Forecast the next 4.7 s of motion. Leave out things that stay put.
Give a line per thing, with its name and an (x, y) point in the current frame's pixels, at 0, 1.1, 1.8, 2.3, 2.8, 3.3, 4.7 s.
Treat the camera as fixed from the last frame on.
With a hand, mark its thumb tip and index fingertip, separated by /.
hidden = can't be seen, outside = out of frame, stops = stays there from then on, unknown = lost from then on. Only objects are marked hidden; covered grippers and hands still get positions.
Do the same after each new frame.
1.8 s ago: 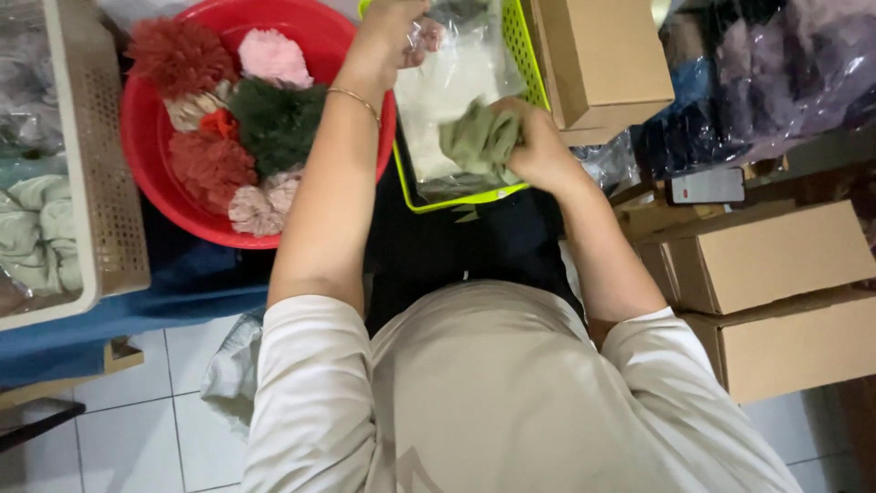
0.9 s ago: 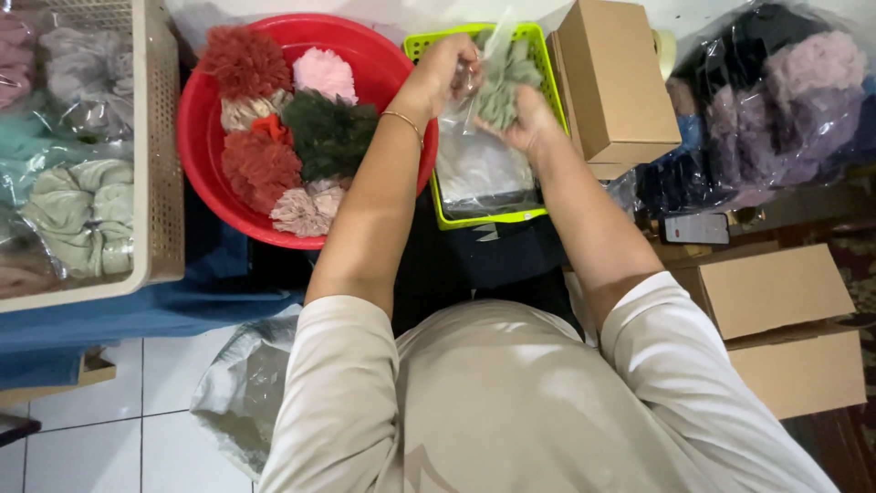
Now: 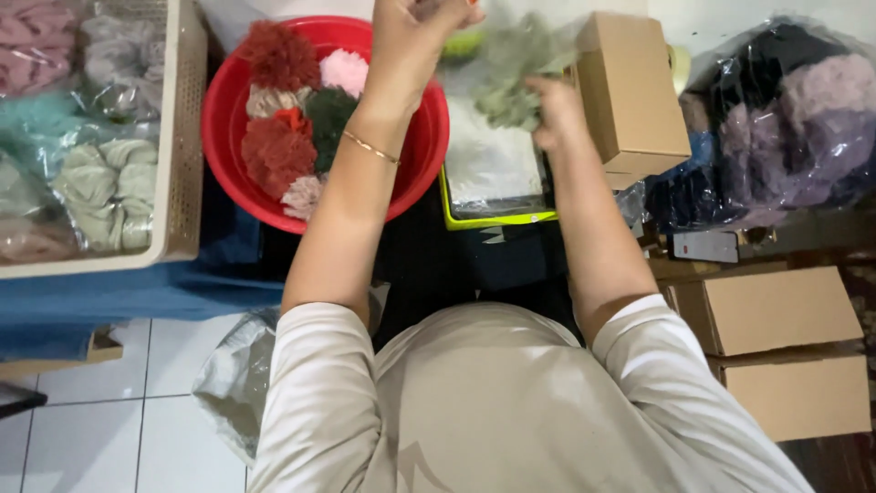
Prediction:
olive green scrunchie: (517, 79) (610, 229) (594, 311) (561, 324) (554, 340) (559, 336) (602, 267)
clear plastic bag: (493, 58) (500, 219) (538, 253) (557, 270) (529, 255) (531, 260) (519, 222)
left hand: (474, 1)/outside (486, 218)/(485, 127) (528, 267)/(538, 210) (535, 288)/(538, 279) (488, 280)/(492, 226) (489, 245)/(516, 229) (557, 268)/(592, 219)
right hand: (523, 79)/(524, 75) (619, 240)/(603, 181) (591, 304)/(574, 278) (556, 311)/(550, 288) (546, 337)/(539, 304) (554, 329)/(551, 301) (617, 273)/(597, 248)

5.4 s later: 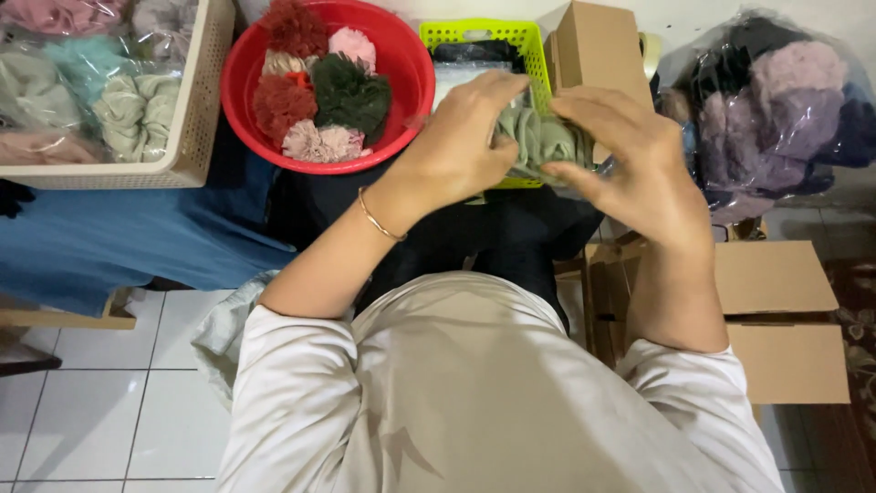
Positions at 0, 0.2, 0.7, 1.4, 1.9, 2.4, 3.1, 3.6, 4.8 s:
olive green scrunchie: (541, 142) (527, 167) (506, 181) (504, 191) (490, 192) (472, 221) (469, 261) (471, 283) (466, 285)
clear plastic bag: (527, 140) (527, 162) (506, 178) (507, 191) (491, 183) (472, 207) (469, 243) (470, 266) (466, 280)
left hand: (496, 138)/(534, 81) (504, 122)/(536, 64) (493, 134)/(504, 119) (436, 124)/(440, 55) (480, 158)/(491, 164) (434, 156)/(480, 157) (472, 231)/(466, 214) (477, 248)/(471, 223) (460, 287)/(452, 222)
right hand: (542, 169)/(553, 104) (560, 158)/(563, 133) (515, 216)/(515, 149) (533, 136)/(530, 113) (459, 138)/(457, 117) (499, 178)/(502, 167) (491, 221)/(494, 191) (477, 236)/(488, 230) (515, 266)/(496, 277)

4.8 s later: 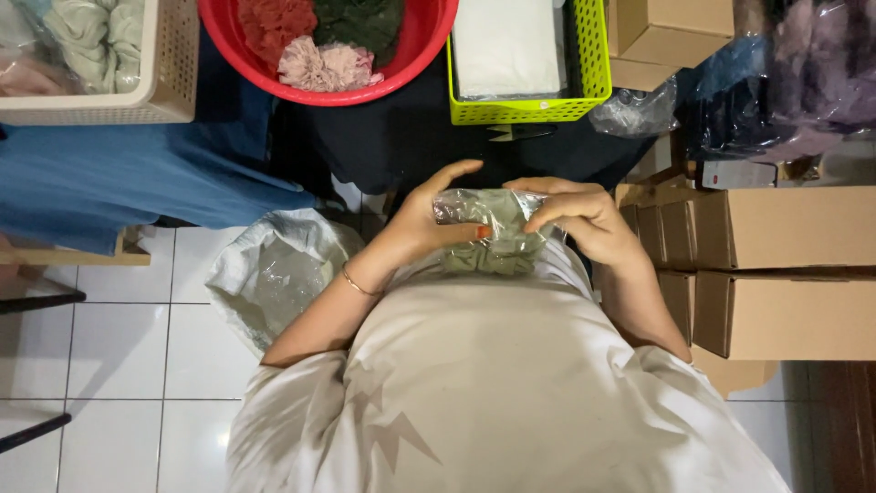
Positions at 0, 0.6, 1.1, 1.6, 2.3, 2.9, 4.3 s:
olive green scrunchie: (493, 236) (496, 230) (496, 229) (500, 172) (448, 84) outside hidden
clear plastic bag: (493, 230) (498, 226) (498, 223) (502, 167) (448, 109) outside hidden
left hand: (486, 237)/(477, 163) (487, 234)/(486, 216) (502, 232)/(496, 214) (494, 179)/(490, 164) (448, 113)/(436, 84) outside outside
right hand: (551, 217)/(529, 229) (521, 238)/(536, 146) (528, 224)/(550, 148) (517, 187)/(594, 82) (440, 142)/(435, 139) (485, 92)/(483, 60) (523, 81)/(518, 64)

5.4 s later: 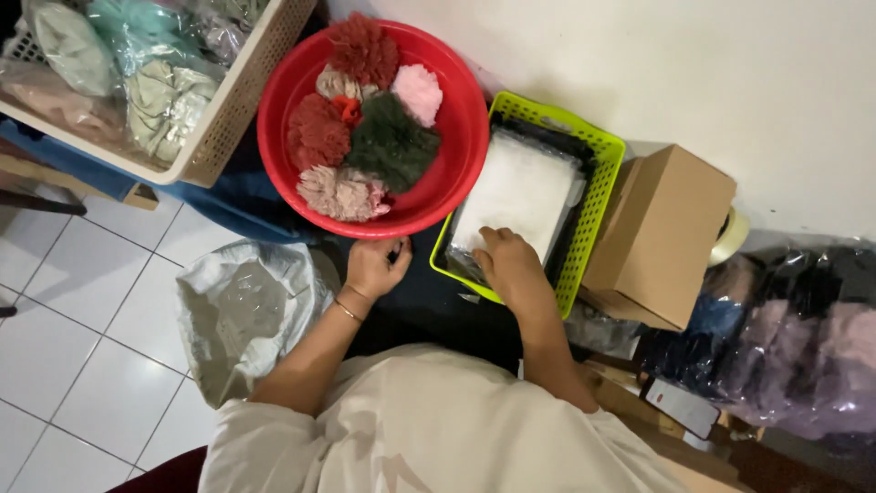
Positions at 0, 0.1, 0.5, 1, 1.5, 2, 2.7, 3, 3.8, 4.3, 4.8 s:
left hand: (405, 249)/(402, 250) (404, 249)/(402, 252) (409, 252)/(407, 251) (412, 257)/(413, 245) (406, 260)/(409, 248) (410, 257)/(415, 247) (406, 249)/(408, 242) (407, 248)/(409, 242) (404, 251)/(407, 245) (302, 229)/(301, 230) (333, 213)/(330, 216)
right hand: (480, 255)/(481, 234) (480, 254)/(482, 233) (484, 246)/(487, 229) (504, 241)/(508, 227) (508, 238)/(512, 223) (509, 238)/(514, 224) (501, 235)/(504, 225) (495, 237)/(500, 225) (491, 242)/(496, 226) stops

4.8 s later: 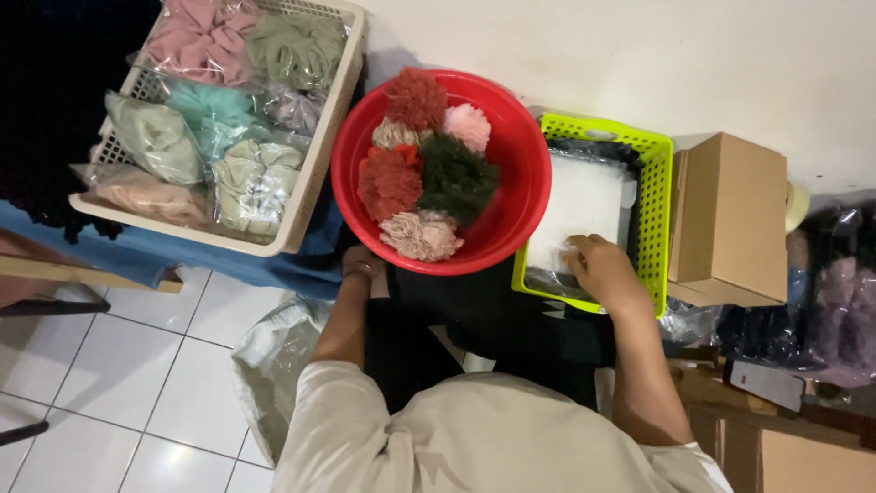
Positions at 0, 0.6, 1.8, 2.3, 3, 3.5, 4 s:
left hand: (380, 255)/(375, 259) (364, 243)/(371, 240) (335, 279)/(336, 274) (342, 300)/(329, 287) (429, 322)/(441, 299) (430, 285)/(444, 271) (460, 309)/(477, 305)
right hand: (574, 253)/(568, 240) (571, 253)/(566, 240) (575, 254)/(572, 242) (574, 252)/(571, 237) (583, 257)/(582, 216) (614, 276)/(613, 254) (581, 334)/(580, 319)

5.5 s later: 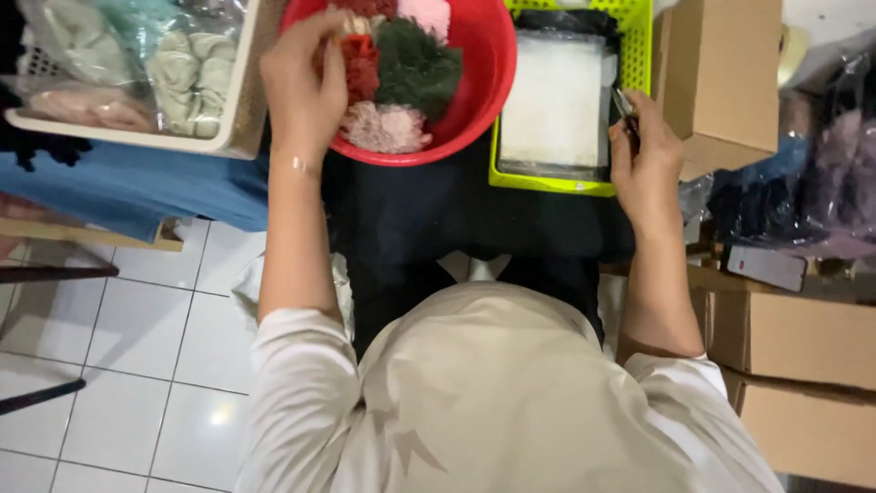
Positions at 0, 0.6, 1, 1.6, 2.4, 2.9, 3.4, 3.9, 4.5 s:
black-handled thread snips: (627, 112) (577, 116) (596, 102) (618, 96) (579, 110) (579, 118) stops
beige ruffled scrunchie: (356, 22) (371, 23) (429, 22) (565, 96) (558, 111) (560, 101) stops
left hand: (332, 45)/(346, 28) (367, 38)/(349, 38) (428, 25)/outside (554, 91)/(562, 50) (554, 119)/(559, 101) (560, 117)/(578, 92) (564, 118)/(580, 87) (568, 120)/(579, 100) (567, 119)/(581, 104)
right hand: (623, 129)/(625, 99) (581, 123)/(574, 112) (598, 110)/(586, 102) (615, 103)/(614, 76) (593, 110)/(571, 93) (582, 121)/(567, 102) (578, 119)/(570, 101) (578, 124)/(571, 106) (577, 123)/(567, 111)

